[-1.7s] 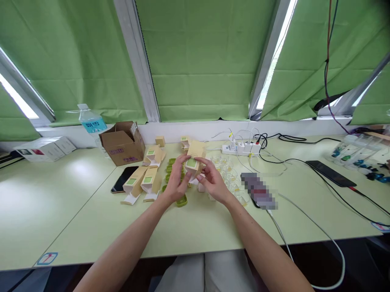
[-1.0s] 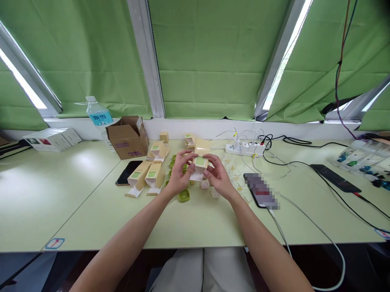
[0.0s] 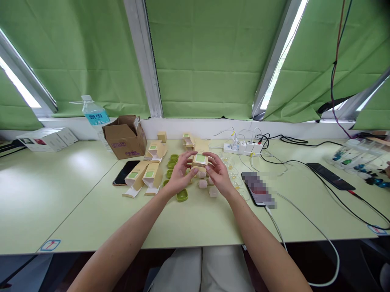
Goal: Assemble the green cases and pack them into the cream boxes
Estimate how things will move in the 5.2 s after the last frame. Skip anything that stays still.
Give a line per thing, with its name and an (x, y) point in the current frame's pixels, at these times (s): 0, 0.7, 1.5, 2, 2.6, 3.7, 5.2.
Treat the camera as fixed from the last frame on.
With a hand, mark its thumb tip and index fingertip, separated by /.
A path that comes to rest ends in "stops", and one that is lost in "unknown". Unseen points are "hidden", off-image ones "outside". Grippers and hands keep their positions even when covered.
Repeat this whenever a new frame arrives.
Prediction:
cream box with green label: (200, 155) (198, 156) (175, 136) (176, 145) stops
cream box with green label: (187, 140) (187, 140) (187, 140) (187, 140) (189, 138) (203, 158) (193, 161)
left hand: (198, 169)/(197, 153) (196, 165)/(194, 155) (179, 145)/(176, 136) (182, 144)/(175, 135) (188, 148)/(188, 145) (188, 171)/(185, 157) (195, 183)/(190, 155)
right hand: (204, 166)/(203, 154) (200, 170)/(201, 156) (205, 164)/(204, 154) (207, 163)/(206, 154) (208, 164)/(207, 156) (203, 168)/(205, 153) (196, 171)/(198, 158)

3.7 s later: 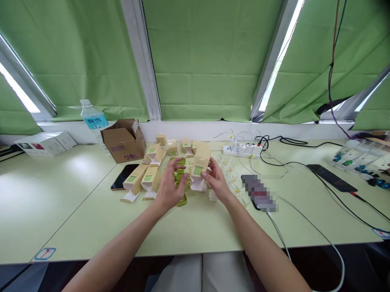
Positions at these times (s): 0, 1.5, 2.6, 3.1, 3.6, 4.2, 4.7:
cream box with green label: (200, 164) (194, 165) (189, 164) (190, 163) (191, 161) (206, 155) (205, 157)
left hand: (187, 175)/(184, 160) (194, 187)/(189, 158) (190, 174)/(184, 161) (190, 174)/(184, 163) (192, 174)/(185, 159) (184, 153)/(186, 149) (194, 158)/(189, 154)
right hand: (202, 172)/(204, 156) (195, 175)/(197, 161) (191, 178)/(191, 166) (193, 176)/(191, 165) (194, 173)/(192, 162) (206, 166)/(218, 153) (205, 166)/(217, 153)

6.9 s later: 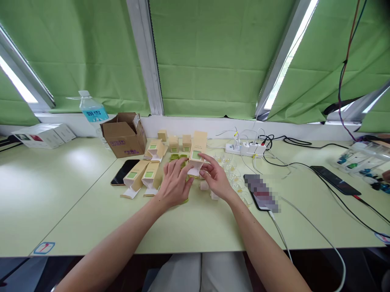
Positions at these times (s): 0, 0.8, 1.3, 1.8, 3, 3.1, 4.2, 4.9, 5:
cream box with green label: (197, 152) (189, 159) (196, 158) (192, 158) (191, 156) (190, 155) (191, 140) (201, 139) (201, 140)
cream box with green label: (199, 144) (199, 144) (199, 144) (199, 144) (199, 144) (199, 144) (210, 129) (224, 137) (219, 136)
left hand: (189, 176)/(193, 164) (189, 172)/(191, 164) (192, 175)/(191, 162) (188, 169)/(186, 164) (189, 168)/(181, 154) (190, 168)/(181, 153) (193, 151)/(187, 141) (204, 151)/(199, 143) (203, 150)/(199, 142)
right hand: (199, 171)/(198, 154) (195, 173)/(194, 163) (198, 168)/(197, 161) (196, 174)/(194, 162) (194, 171)/(192, 164) (194, 172)/(192, 163) (212, 142)/(213, 134) (225, 157)/(229, 143) (221, 159)/(227, 142)

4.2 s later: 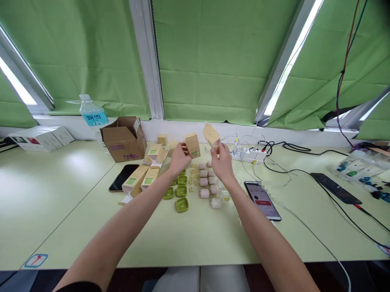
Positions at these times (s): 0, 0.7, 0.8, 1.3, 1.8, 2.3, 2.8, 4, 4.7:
cream box with green label: (193, 146) (201, 145) (202, 146) stops
cream box with green label: (211, 135) (226, 144) (222, 144) (182, 154) (194, 166) (197, 169) (199, 168) (195, 167) (166, 183)
left hand: (193, 157)/(188, 146) (205, 156)/(200, 148) (204, 155)/(200, 147) (182, 164)/(173, 150) (189, 178)/(192, 164) (195, 186)/(196, 164) (198, 188)/(196, 165) (192, 180)/(190, 168) (168, 193)/(166, 173)
right hand: (213, 148)/(214, 140) (227, 164)/(231, 150) (223, 166)/(228, 150) (190, 186)/(187, 165) (201, 186)/(197, 169) (204, 182)/(199, 171) (206, 180)/(200, 171) (200, 183)/(196, 174) (208, 178)/(202, 175)

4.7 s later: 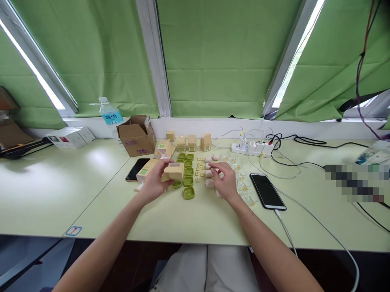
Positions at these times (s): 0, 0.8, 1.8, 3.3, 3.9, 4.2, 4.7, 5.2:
cream box with green label: (174, 171) (168, 199) stops
green plastic case: (188, 193) (189, 191) (184, 156) (194, 165) (195, 166) (194, 166) (194, 164) (194, 163)
small yellow ring clip: hidden hidden hidden (199, 166) (194, 166) (192, 166) (187, 166) (187, 167)
left hand: (176, 181)/(173, 164) (150, 190)/(159, 170) (188, 162)/(186, 150) (198, 176)/(195, 160) (199, 177)/(196, 161) (200, 179)/(196, 162) (199, 175)/(194, 159) (198, 176)/(193, 159)
right hand: (212, 168)/(207, 166) (195, 192)/(195, 193) (199, 181)/(198, 182) (201, 166)/(195, 163) (201, 164)/(197, 164) (200, 165)/(197, 168) (201, 168)/(200, 160) (197, 170)/(198, 165)

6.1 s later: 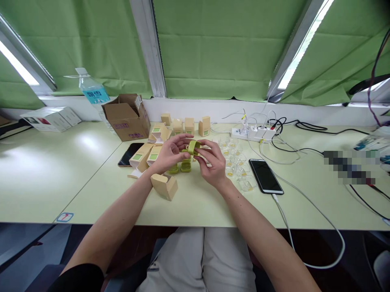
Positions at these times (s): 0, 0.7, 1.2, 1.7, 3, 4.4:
green plastic case: (194, 148) (193, 149) (195, 148) (187, 140) (192, 145) (188, 147)
small white cylindrical roll: hidden hidden hidden (224, 150) (198, 147) (192, 150)
left hand: (193, 154)/(192, 141) (192, 150)/(187, 150) (189, 145)/(194, 146) (183, 142)/(188, 140) (194, 147)/(196, 138) (192, 153)/(199, 146)
right hand: (198, 154)/(192, 149) (197, 158)/(189, 149) (198, 155)/(196, 149) (223, 152)/(220, 151) (194, 144)/(194, 146) (193, 154)/(187, 145)

